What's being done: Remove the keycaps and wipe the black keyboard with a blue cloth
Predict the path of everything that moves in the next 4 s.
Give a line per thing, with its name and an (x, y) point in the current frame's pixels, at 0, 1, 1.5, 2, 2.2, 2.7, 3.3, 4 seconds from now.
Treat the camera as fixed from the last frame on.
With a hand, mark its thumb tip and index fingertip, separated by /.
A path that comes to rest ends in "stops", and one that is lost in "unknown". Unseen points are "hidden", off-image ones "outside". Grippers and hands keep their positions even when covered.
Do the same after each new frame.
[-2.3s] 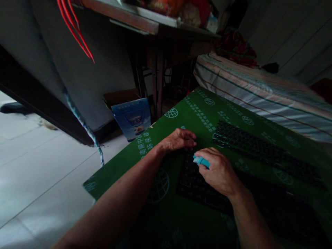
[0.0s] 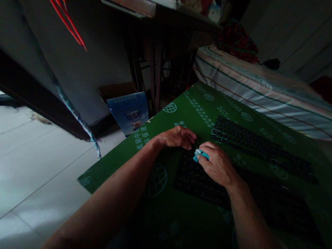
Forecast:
blue cloth: (200, 155) (198, 153) (208, 149) (202, 153) (203, 153) (212, 150) (203, 154) (200, 158)
right hand: (199, 155)/(197, 157) (200, 152)/(199, 156) (209, 149)/(207, 152) (203, 154)/(198, 153) (204, 153)/(199, 153) (211, 150)/(207, 150) (208, 155)/(201, 156) (202, 159)/(197, 160)

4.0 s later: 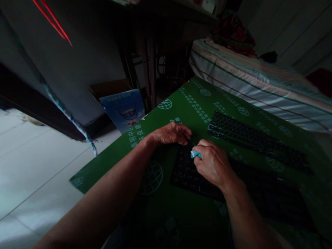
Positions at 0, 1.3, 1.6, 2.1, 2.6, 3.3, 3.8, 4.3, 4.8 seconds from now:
blue cloth: (196, 154) (199, 152) (207, 156) (202, 157) (209, 156) (200, 151) (200, 151) (201, 153) (211, 155)
right hand: (198, 155)/(193, 156) (199, 154)/(200, 160) (204, 151)/(208, 157) (202, 155)/(206, 160) (209, 153)/(212, 158) (200, 152)/(204, 158) (199, 152)/(197, 152) (201, 152)/(204, 158) (210, 151)/(214, 157)

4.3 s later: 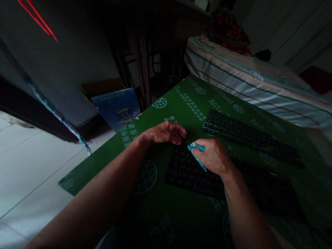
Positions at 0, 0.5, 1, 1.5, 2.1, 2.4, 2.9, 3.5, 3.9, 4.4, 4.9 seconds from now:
blue cloth: (196, 151) (205, 153) (199, 154) (199, 156) (200, 157) (207, 155) (203, 157) (194, 156) (195, 156) (200, 156) (200, 158)
right hand: (195, 151)/(198, 157) (204, 149)/(208, 155) (200, 152)/(204, 157) (200, 152)/(204, 157) (200, 153)/(205, 158) (203, 149)/(209, 155) (199, 151)/(205, 156) (194, 151)/(198, 157) (196, 153)/(200, 157) (200, 151)/(206, 156) (200, 153)/(204, 158)

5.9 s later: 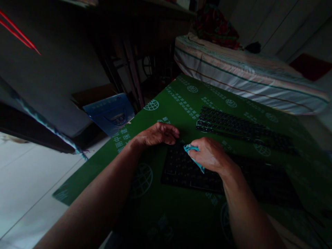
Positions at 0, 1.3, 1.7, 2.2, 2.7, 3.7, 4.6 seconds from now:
blue cloth: (192, 154) (193, 155) (208, 150) (202, 157) (206, 153) (196, 148) (199, 148)
right hand: (193, 151)/(196, 156) (194, 152)/(197, 156) (205, 146)/(209, 151) (200, 153)/(204, 157) (202, 149)/(202, 152) (198, 150)/(197, 153) (202, 146)/(199, 147)

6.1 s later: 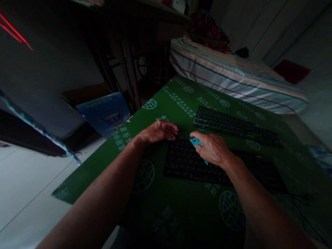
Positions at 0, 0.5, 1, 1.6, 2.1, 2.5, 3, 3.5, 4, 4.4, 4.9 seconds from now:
right hand: (198, 145)/(190, 137) (199, 144)/(196, 146) (198, 146)/(196, 146) (198, 143)/(196, 146) (198, 145)/(196, 150) (198, 144)/(194, 148) (200, 144)/(195, 148) (203, 141)/(199, 147) (202, 144)/(199, 151) stops

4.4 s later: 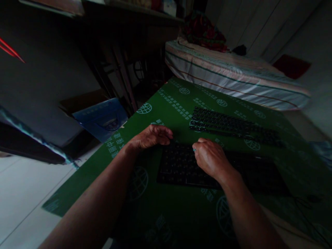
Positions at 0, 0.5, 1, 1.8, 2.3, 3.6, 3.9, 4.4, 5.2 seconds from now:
blue cloth: (195, 149) (193, 149) (203, 147) stops
left hand: (170, 144)/(173, 137) (170, 144)/(173, 137) (170, 144)/(173, 137) (170, 144)/(173, 136) (170, 144)/(172, 136) (170, 143)/(172, 136) (171, 142)/(173, 136) (185, 148)/(182, 145) (185, 149)/(183, 146)
right hand: (199, 150)/(197, 156) (198, 149)/(195, 155) (204, 148)/(200, 151) (205, 150)/(202, 156) (207, 147)/(203, 150) (206, 149)/(202, 151) (207, 147)/(202, 149) (208, 148)/(205, 151) (208, 149)/(205, 153)

